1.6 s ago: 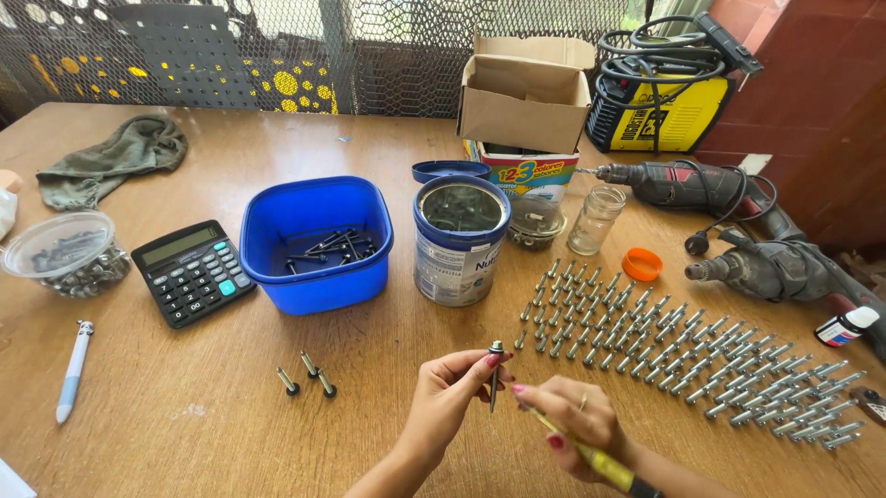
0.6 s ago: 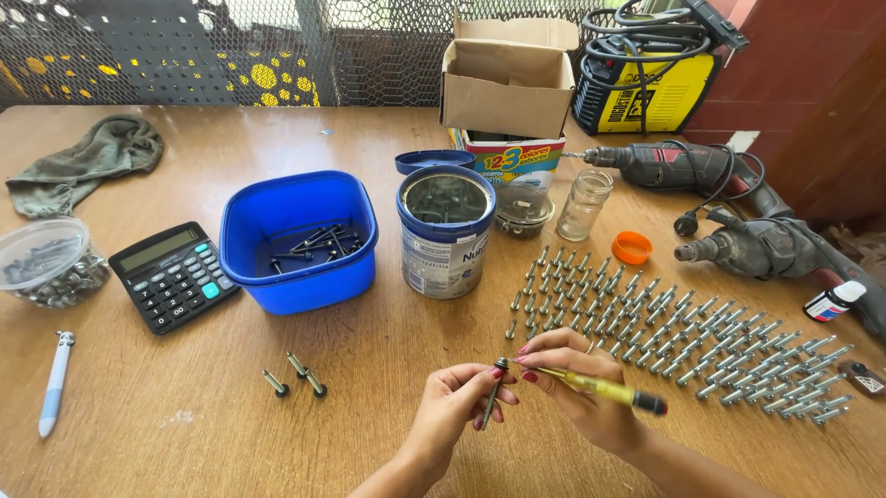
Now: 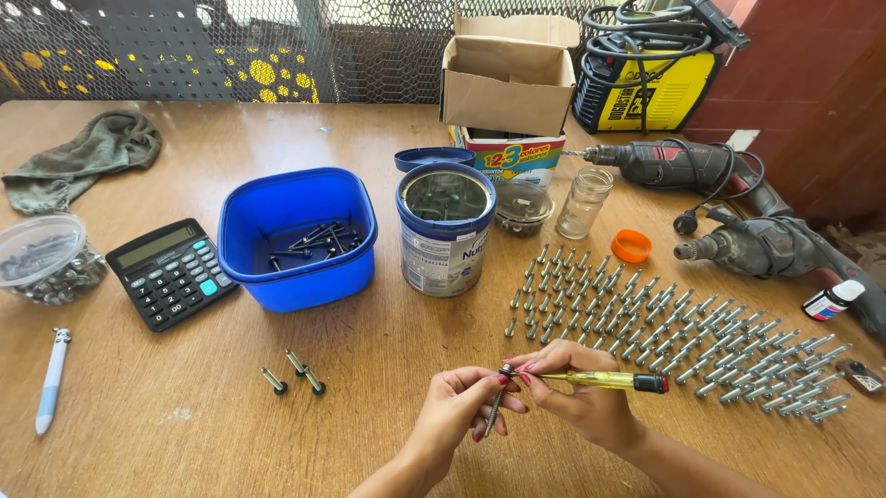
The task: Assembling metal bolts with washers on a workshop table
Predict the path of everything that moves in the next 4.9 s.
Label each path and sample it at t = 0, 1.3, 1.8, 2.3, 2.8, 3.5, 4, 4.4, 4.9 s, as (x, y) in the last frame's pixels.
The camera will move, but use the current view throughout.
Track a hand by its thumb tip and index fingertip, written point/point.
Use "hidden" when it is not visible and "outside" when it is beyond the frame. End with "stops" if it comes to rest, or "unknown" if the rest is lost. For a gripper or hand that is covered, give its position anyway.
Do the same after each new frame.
yellow screwdriver with black and red cap: (598, 379) (595, 385) (594, 388) (589, 394) (585, 395) (593, 391) stops
left hand: (502, 376)/(512, 391) (504, 376)/(514, 390) (507, 377)/(512, 387) (504, 391)/(503, 399) (502, 395)/(499, 400) (501, 376)/(515, 388) (504, 377)/(505, 390) (509, 385)/(507, 394) (502, 375)/(512, 389)

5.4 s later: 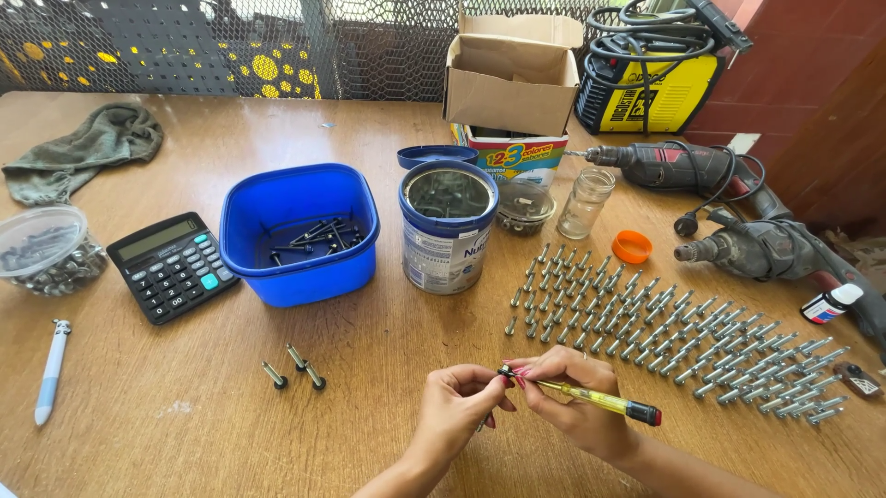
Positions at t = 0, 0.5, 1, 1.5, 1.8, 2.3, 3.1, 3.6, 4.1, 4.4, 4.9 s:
yellow screwdriver with black and red cap: (592, 397) (587, 397) (596, 397) (592, 400) (588, 401) (592, 394) (588, 395) (589, 388) (585, 389) (586, 384) (589, 378)

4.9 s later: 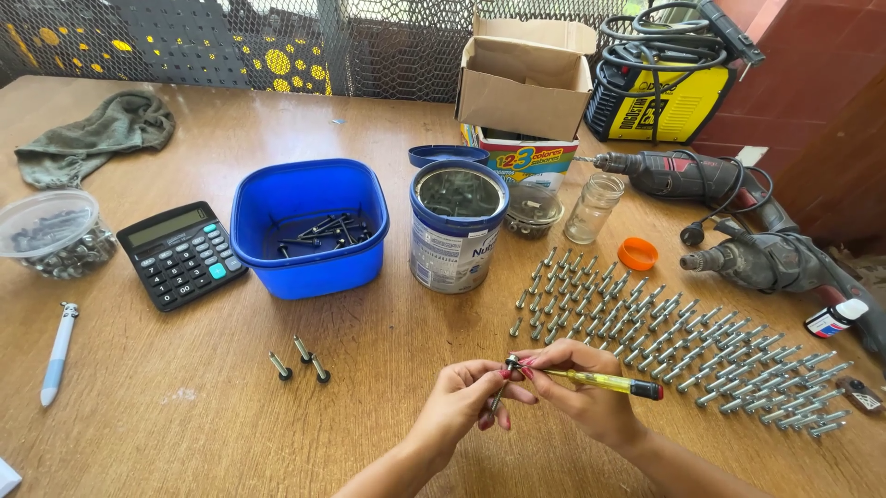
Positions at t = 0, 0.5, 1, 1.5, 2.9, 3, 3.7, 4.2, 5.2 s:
left hand: (508, 369)/(520, 381) (518, 384)/(515, 394) (513, 377)/(526, 391) (525, 387)/(515, 392) (517, 388)/(522, 393) (517, 387)/(522, 392) (524, 394)/(517, 401) (521, 393)/(529, 400) (526, 389)/(522, 395)

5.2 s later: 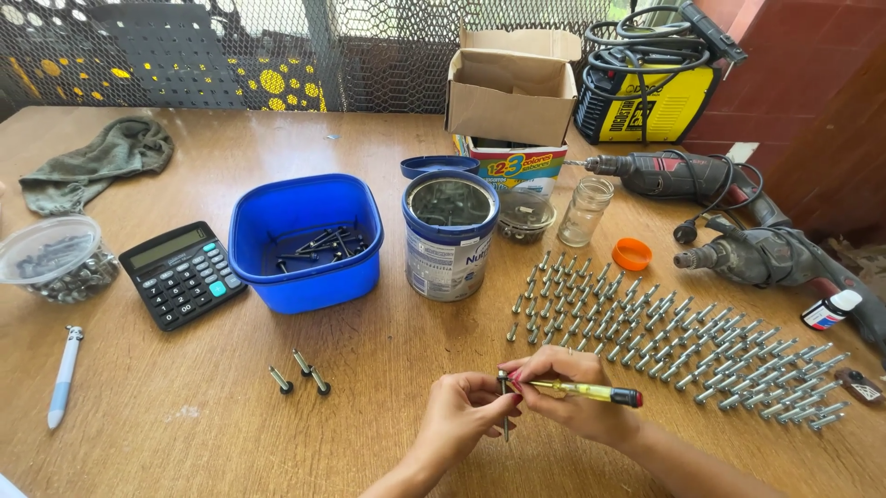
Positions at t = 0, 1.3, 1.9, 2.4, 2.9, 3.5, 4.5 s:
yellow screwdriver with black and red cap: (579, 390) (595, 384) (584, 405) (588, 392) (579, 411) (581, 411) (582, 394)

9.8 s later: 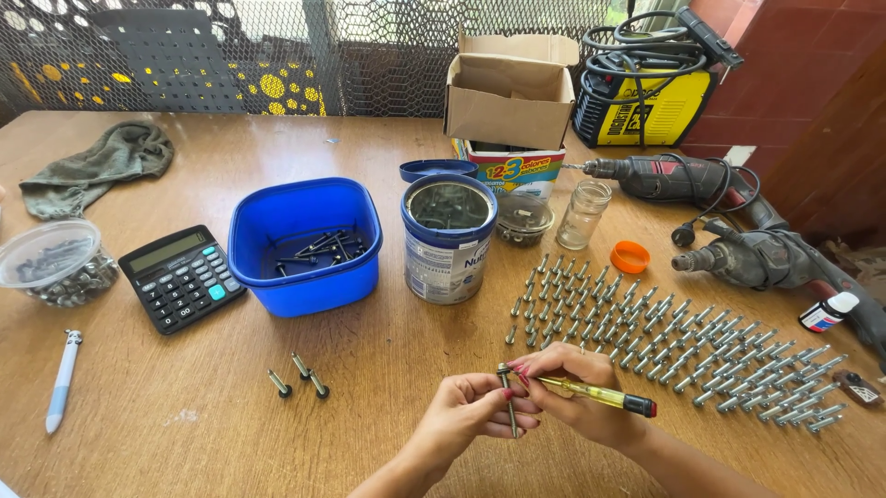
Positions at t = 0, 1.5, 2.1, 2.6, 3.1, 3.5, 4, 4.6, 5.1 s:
yellow screwdriver with black and red cap: (588, 391) (559, 406) (551, 243) (461, 216) (338, 386) (428, 370) (561, 402) (545, 416) (577, 412)
metal bolt with black washer: (508, 401) (515, 383) (488, 209) hidden hidden hidden hidden hidden hidden
metal bolt with black washer: (317, 386) (317, 386) (317, 386) (317, 386) (317, 384) (377, 342) (497, 345) (484, 351) (480, 371)
left hand: (514, 388)/(523, 401) (520, 388)/(526, 374) (496, 371)/(498, 364) (492, 377)/(498, 374) (496, 396)/(494, 386) (488, 386)/(492, 388) (489, 355)/(496, 350) (474, 344)/(487, 337) (485, 353)/(491, 355)
right hand: (525, 384)/(528, 377) (510, 400)/(507, 383) (509, 227)/(506, 216) (426, 210)/(427, 195) (310, 382)/(308, 372) (387, 346)/(385, 338) (516, 366)/(523, 364) (496, 387)/(505, 377) (536, 370)/(513, 351)

